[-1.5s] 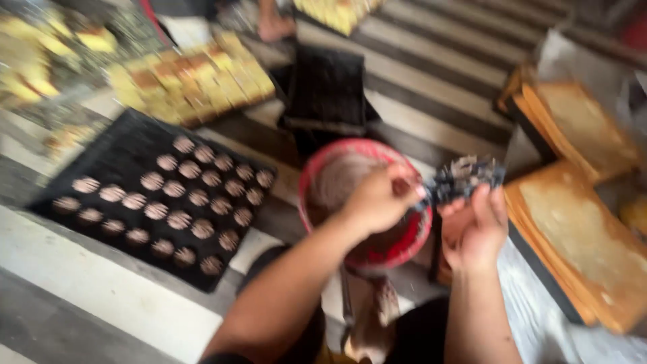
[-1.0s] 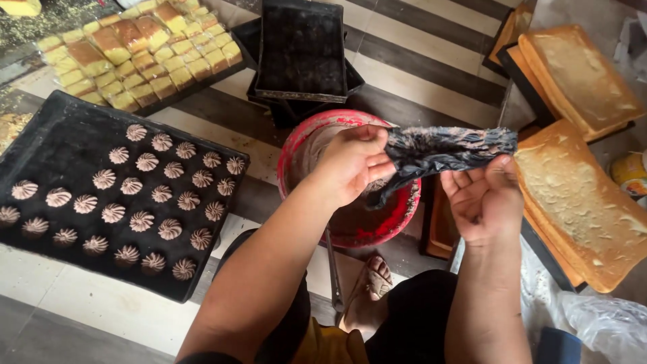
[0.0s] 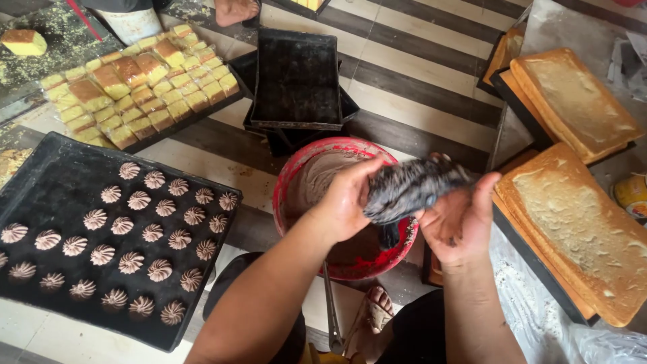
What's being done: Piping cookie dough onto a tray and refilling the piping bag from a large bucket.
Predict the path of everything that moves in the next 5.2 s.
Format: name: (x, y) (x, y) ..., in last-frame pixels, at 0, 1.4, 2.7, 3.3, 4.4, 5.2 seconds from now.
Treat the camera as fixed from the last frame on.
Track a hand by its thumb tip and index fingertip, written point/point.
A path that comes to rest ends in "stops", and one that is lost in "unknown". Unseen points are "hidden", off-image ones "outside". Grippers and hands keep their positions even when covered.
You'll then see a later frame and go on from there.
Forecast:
dark cloth piping bag: (412, 190) (420, 198) (465, 202) (461, 196) (452, 194) (442, 190)
left hand: (379, 154)/(406, 170) (339, 142)/(412, 144) (418, 225)/(427, 207) (417, 214)/(418, 204) (421, 221)/(416, 220) (405, 184)/(397, 189)
right hand: (498, 174)/(432, 158) (503, 185)/(427, 163) (548, 184)/(489, 164) (539, 178)/(477, 164) (522, 175)/(465, 168) (502, 164)/(456, 160)

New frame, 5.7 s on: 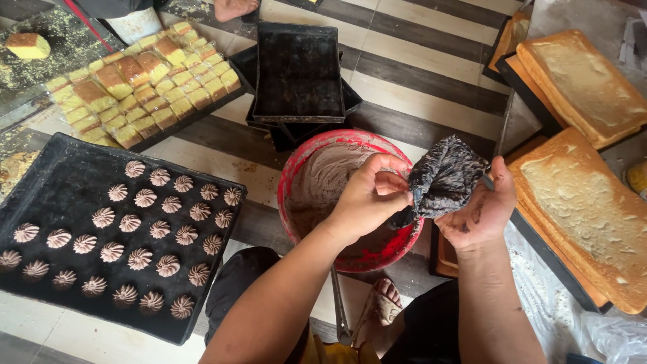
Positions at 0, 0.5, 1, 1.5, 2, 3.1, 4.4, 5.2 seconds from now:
dark cloth piping bag: (443, 180) (427, 168) (394, 168) (406, 155) (422, 166) (412, 164) (361, 216) (438, 192)
left hand: (411, 199)/(405, 169) (404, 167)/(383, 161) (382, 141)/(362, 140) (387, 158)/(366, 146) (398, 188)/(379, 164) (372, 176)/(357, 159) (352, 183)/(356, 161) (397, 192)/(403, 184)
right hand: (499, 156)/(456, 149) (441, 196)/(423, 162) (353, 212)/(367, 180) (378, 188)/(406, 162) (398, 163)/(402, 162) (454, 171)/(456, 147) (393, 213)/(371, 209) (480, 180)/(455, 170)

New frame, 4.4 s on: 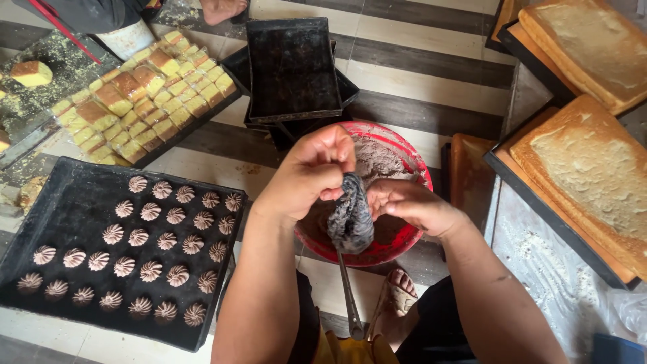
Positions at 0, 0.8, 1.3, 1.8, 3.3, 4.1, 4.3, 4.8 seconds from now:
dark cloth piping bag: (351, 214) (433, 180) (445, 177) (446, 171) (424, 180) (395, 158) (390, 161) (388, 172)
left hand: (339, 182)/(339, 159) (388, 186)/(395, 176) (415, 195)/(412, 187) (397, 188)/(392, 170) (385, 191)/(377, 197) (369, 151)/(361, 160) (359, 146)/(367, 146) (351, 167)/(342, 171)
right hand: (388, 207)/(368, 204) (478, 164)/(449, 156) (486, 158)/(461, 149) (500, 151)/(492, 159) (475, 157)/(476, 178) (365, 205)/(368, 174) (372, 194)/(366, 179) (402, 171)/(402, 155)

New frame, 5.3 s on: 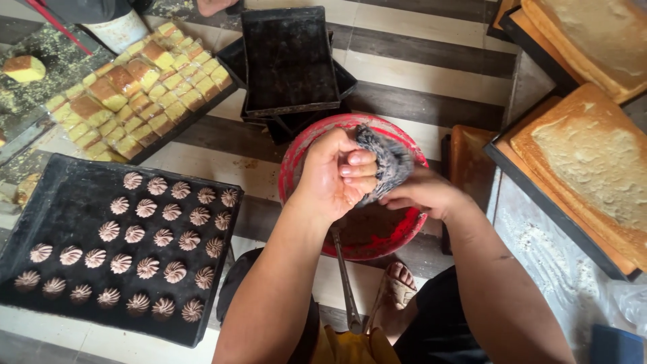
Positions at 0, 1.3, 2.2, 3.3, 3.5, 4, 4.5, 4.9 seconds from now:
dark cloth piping bag: (385, 165) (435, 151) (422, 152) (412, 137) (410, 140) (368, 179) (362, 180) (375, 187)
left hand: (353, 140)/(343, 155) (410, 178)/(413, 165) (402, 177)/(399, 168) (395, 180)/(406, 149) (381, 155)/(392, 140) (365, 140)/(367, 136) (369, 148)/(370, 143) (374, 151)/(375, 141)
right hand: (386, 194)/(380, 183) (477, 122)/(444, 130) (452, 129)/(428, 133) (455, 125)/(423, 131) (449, 130)/(425, 136) (407, 159)/(404, 157) (382, 177)/(386, 167) (405, 176)/(401, 172)

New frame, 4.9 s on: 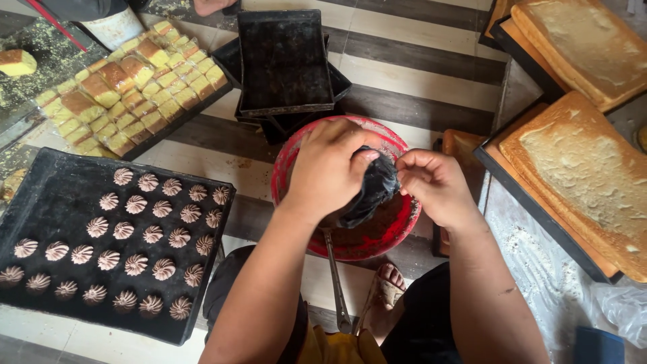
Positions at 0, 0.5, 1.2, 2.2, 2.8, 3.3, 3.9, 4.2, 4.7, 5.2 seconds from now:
dark cloth piping bag: (372, 188) (399, 182) (376, 162) (430, 183) (439, 180) (437, 176) (412, 182) (411, 174) (380, 180) (409, 161)
left hand: (373, 153)/(374, 142) (389, 180)/(389, 154) (380, 160)/(370, 142) (350, 222)/(355, 196) (376, 233)/(374, 219) (359, 213)/(344, 197) (415, 202)/(394, 180) (403, 174)/(404, 171) (353, 141)/(357, 150) (348, 115)/(383, 152)
right hand: (401, 178)/(397, 174) (405, 166)/(403, 161) (388, 171)/(392, 164) (453, 160)/(446, 155) (486, 160)/(476, 153) (500, 149)/(483, 142) (421, 162)/(416, 159) (423, 163)/(419, 158) (429, 163)/(425, 169) (513, 128)/(441, 130)

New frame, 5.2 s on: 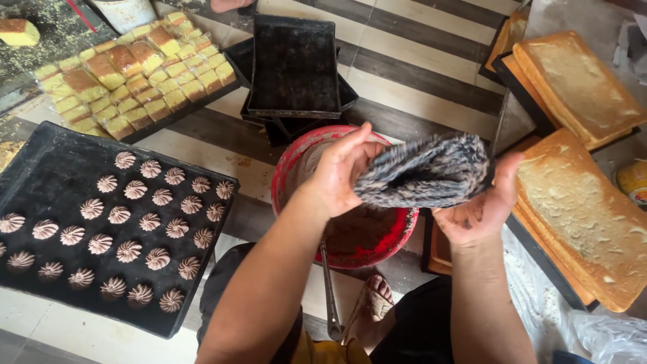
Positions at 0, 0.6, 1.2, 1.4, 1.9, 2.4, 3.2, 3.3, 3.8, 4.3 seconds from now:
dark cloth piping bag: (423, 173) (447, 169) (442, 180) (441, 189) (487, 214) (516, 200) (524, 172) (523, 171) (526, 176) (540, 159)
long metal spoon: (327, 275) (327, 275) (327, 275) (327, 275) (311, 223) (298, 177) (301, 165) (303, 162) (324, 175) (343, 184)
left hand: (370, 123)/(399, 162) (371, 130)/(412, 144) (347, 150)/(363, 168) (342, 206)/(336, 202) (337, 264)/(334, 261) (300, 186)/(303, 174) (304, 185)/(302, 183) (305, 184)/(303, 184) (330, 203)/(327, 206) (347, 204)/(340, 208)
right hand: (524, 152)/(456, 147) (556, 172)/(476, 142) (540, 163)/(467, 147) (530, 166)/(469, 151) (579, 201)/(528, 180) (533, 236)/(565, 208) (566, 178)/(541, 171) (566, 182)/(540, 177) (572, 181)/(539, 178) (598, 162)/(570, 143)

